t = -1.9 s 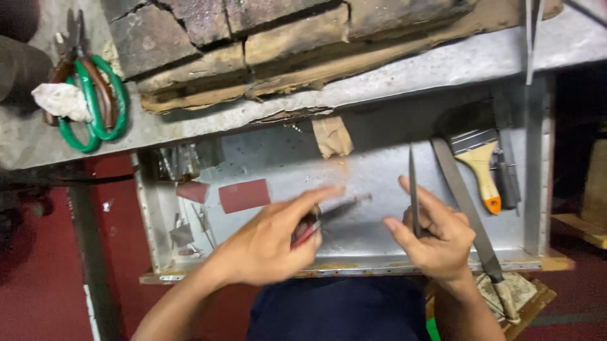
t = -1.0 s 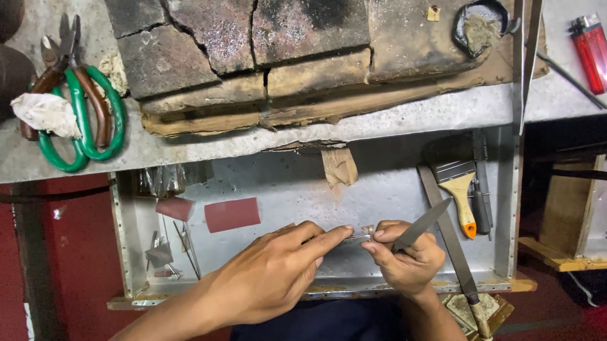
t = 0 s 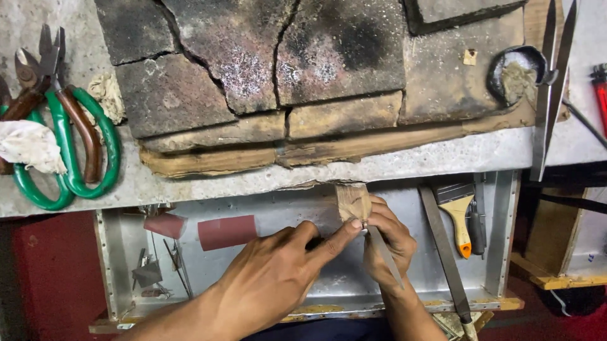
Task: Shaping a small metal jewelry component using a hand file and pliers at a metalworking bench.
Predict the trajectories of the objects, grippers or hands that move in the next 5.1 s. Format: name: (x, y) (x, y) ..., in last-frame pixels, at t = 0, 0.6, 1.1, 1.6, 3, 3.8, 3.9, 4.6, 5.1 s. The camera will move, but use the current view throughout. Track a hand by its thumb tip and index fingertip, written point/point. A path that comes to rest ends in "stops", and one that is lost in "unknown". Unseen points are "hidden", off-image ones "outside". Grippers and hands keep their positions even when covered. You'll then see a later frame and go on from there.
pointed gray hand file: (383, 254) (383, 243) (381, 237) (382, 238) (381, 236) (379, 244) (379, 236) (402, 265) (415, 281)
red-handled pliers: hidden hidden hidden hidden hidden hidden hidden (358, 262) (335, 314)
small metal jewelry piece: (365, 226) (364, 226) (364, 224) (365, 223) (364, 224) (364, 225) (364, 223) (374, 253) (392, 283)
left hand: (312, 263)/(354, 228) (303, 260)/(355, 226) (301, 261)/(355, 226) (316, 261)/(356, 225) (304, 261)/(354, 225) (313, 261)/(354, 224) (312, 261)/(354, 224) (324, 290)/(361, 247) (317, 330)/(374, 277)
right hand: (368, 227)/(361, 219) (365, 218)/(357, 207) (365, 216)/(357, 203) (370, 223)/(357, 202) (365, 221)/(361, 198) (364, 218)/(360, 200) (365, 216)/(360, 198) (370, 264)/(382, 249) (410, 288)/(398, 271)

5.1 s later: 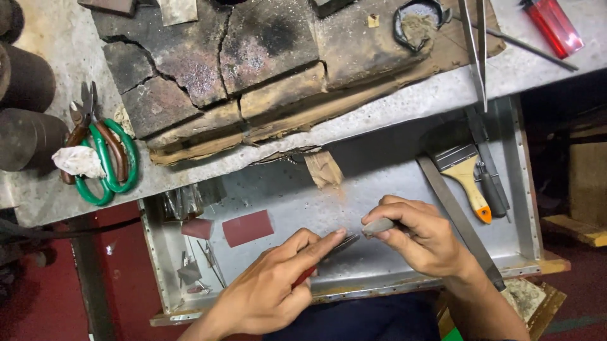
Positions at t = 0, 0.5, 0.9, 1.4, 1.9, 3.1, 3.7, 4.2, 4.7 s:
pointed gray hand file: (379, 226) (376, 230) (369, 204) (378, 227) (341, 219) (340, 212) (322, 198) (330, 202) (339, 209)
red-handled pliers: (315, 265) (330, 255) (321, 227) (288, 203) stops
small metal jewelry piece: (361, 232) (355, 236) (349, 210) (318, 187) stops
left hand: (303, 282)/(345, 229) (301, 281)/(347, 233) (313, 255)/(332, 212) (297, 210)/(305, 198) (298, 205)/(304, 192) (295, 205)/(308, 182) (293, 203)/(309, 180) (293, 203)/(305, 184) (292, 204)/(304, 184)
right hand: (375, 232)/(364, 221) (373, 236)/(361, 222) (378, 212)/(368, 188) (396, 244)/(387, 239) (382, 252)/(368, 239) (387, 240)/(364, 233) (371, 226)/(346, 218) (375, 228)/(355, 221) (381, 237)/(363, 229)

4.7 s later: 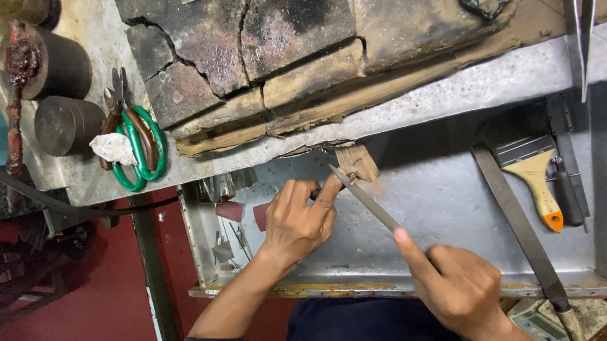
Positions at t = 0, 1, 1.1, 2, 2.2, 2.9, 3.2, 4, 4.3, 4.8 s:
pointed gray hand file: (373, 207) (359, 206) (372, 209) (378, 209) (364, 195) (351, 258) (392, 219) (442, 222) (443, 212) (443, 208)
red-handled pliers: (316, 194) (316, 193) (316, 194) (316, 195) (316, 195) (334, 280) (341, 275) (347, 288) stops
small metal jewelry piece: (353, 175) (355, 175) (354, 176) (356, 175) (357, 174) (386, 221) (403, 248) (407, 255) (405, 254) (403, 253)
left hand: (322, 195)/(335, 177) (322, 193)/(338, 171) (321, 193)/(338, 171) (323, 193)/(337, 174) (319, 193)/(336, 175) (342, 284)/(377, 246) (337, 288)/(379, 241) (347, 301)/(388, 248) (338, 309)/(386, 248) (336, 310)/(386, 249)
right hand: (421, 242)/(399, 232) (415, 240)/(389, 234) (426, 244)/(401, 236) (430, 246)/(404, 237) (408, 232)/(390, 222) (405, 267)/(387, 234) (391, 255)/(409, 238) (407, 259)/(415, 241) stops

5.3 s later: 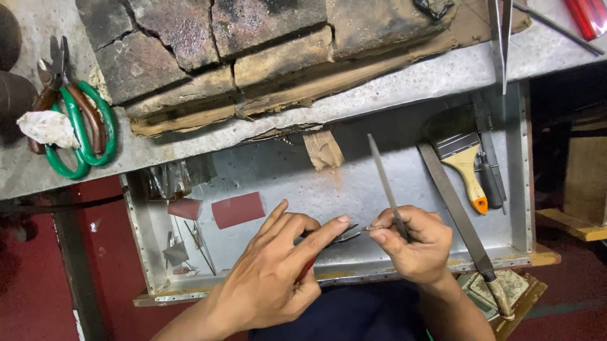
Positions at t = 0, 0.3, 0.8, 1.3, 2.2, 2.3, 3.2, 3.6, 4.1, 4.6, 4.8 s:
pointed gray hand file: (388, 189) (384, 192) (354, 212) (360, 183) (332, 203) (334, 202) (334, 191) (326, 184) (338, 193) (356, 194) (350, 192)
red-handled pliers: (315, 258) (318, 258) (319, 261) (285, 191) (278, 179) (277, 180) (273, 181) (273, 181) (273, 182) stops
small metal jewelry piece: (371, 228) (364, 226) (363, 232) (312, 158) (306, 167) (305, 167) (306, 167) (306, 169) (306, 168) (310, 162) (310, 162)
left hand: (307, 267)/(344, 219) (310, 277)/(349, 220) (313, 282)/(350, 223) (280, 219)/(298, 157) (287, 185)/(299, 174) (283, 186)/(299, 172) (275, 191)/(299, 168) (276, 191)/(299, 169) (276, 194)/(300, 168) (274, 197)/(302, 165) (271, 200)/(302, 165)
right hand: (371, 233)/(376, 225) (361, 245)/(373, 212) (360, 238)/(360, 214) (381, 223)/(384, 203) (361, 240)/(356, 220) (364, 238)/(360, 219) (368, 222)/(361, 205) (359, 214)/(354, 197) (374, 224)/(369, 208) (393, 225)/(383, 214) (391, 223)/(378, 215)

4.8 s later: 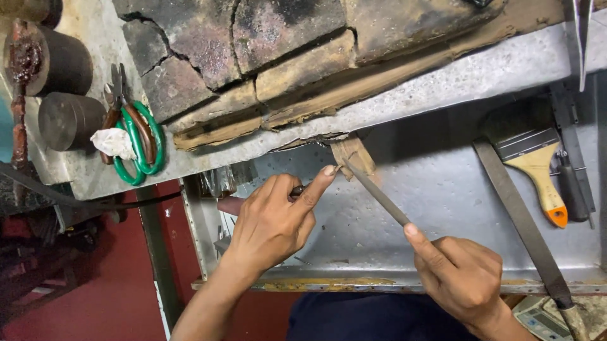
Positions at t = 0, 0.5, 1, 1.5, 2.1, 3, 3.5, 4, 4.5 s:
pointed gray hand file: (383, 200) (384, 197) (380, 190) (383, 191) (388, 195) (378, 185) (381, 189) (380, 190) (391, 197)
left hand: (300, 205)/(327, 172) (308, 217)/(337, 172) (307, 213)/(338, 171) (309, 216)/(337, 171) (306, 216)/(336, 171) (305, 213)/(337, 171) stops
right hand: (430, 236)/(412, 227) (421, 234)/(411, 225) (426, 224)/(407, 217) (438, 225)/(410, 218) (448, 230)/(416, 224) (433, 219)/(407, 212) (436, 224)/(409, 216) (435, 223)/(409, 217) (448, 237)/(418, 227)

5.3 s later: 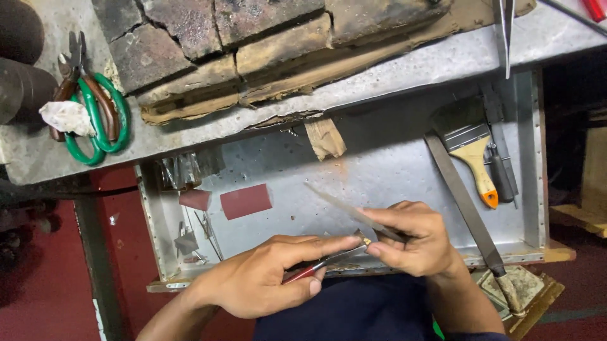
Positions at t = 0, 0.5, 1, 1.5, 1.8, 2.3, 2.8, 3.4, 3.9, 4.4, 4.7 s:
pointed gray hand file: (356, 213) (355, 209) (361, 201) (369, 168) (353, 190) (335, 174) (343, 182) (341, 183) (341, 184) (356, 194) (355, 192)
red-handled pliers: (311, 268) (312, 259) (320, 257) (298, 192) (290, 180) stops
small metal jewelry piece: (364, 240) (363, 236) (367, 229) (323, 163) (322, 156) (317, 161) (319, 158) (320, 161) (319, 159) stops
left hand: (320, 281)/(360, 237) (303, 280)/(346, 239) (309, 276)/(350, 231) (298, 208)/(309, 165) (298, 191)/(309, 160) (295, 192)/(309, 159) (294, 190)/(309, 158) (293, 186)/(310, 159) (292, 187)/(309, 159) (289, 189)/(313, 155) (290, 188)/(312, 154)
right hand: (365, 246)/(360, 209) (357, 251)/(353, 213) (360, 242)/(358, 220) (386, 206)/(399, 185) (390, 219)/(378, 211) (380, 199)/(361, 192) (382, 210)/(372, 199) (381, 211)/(366, 200) (380, 211)/(366, 204) (400, 222)/(381, 214) (392, 218)/(381, 212)

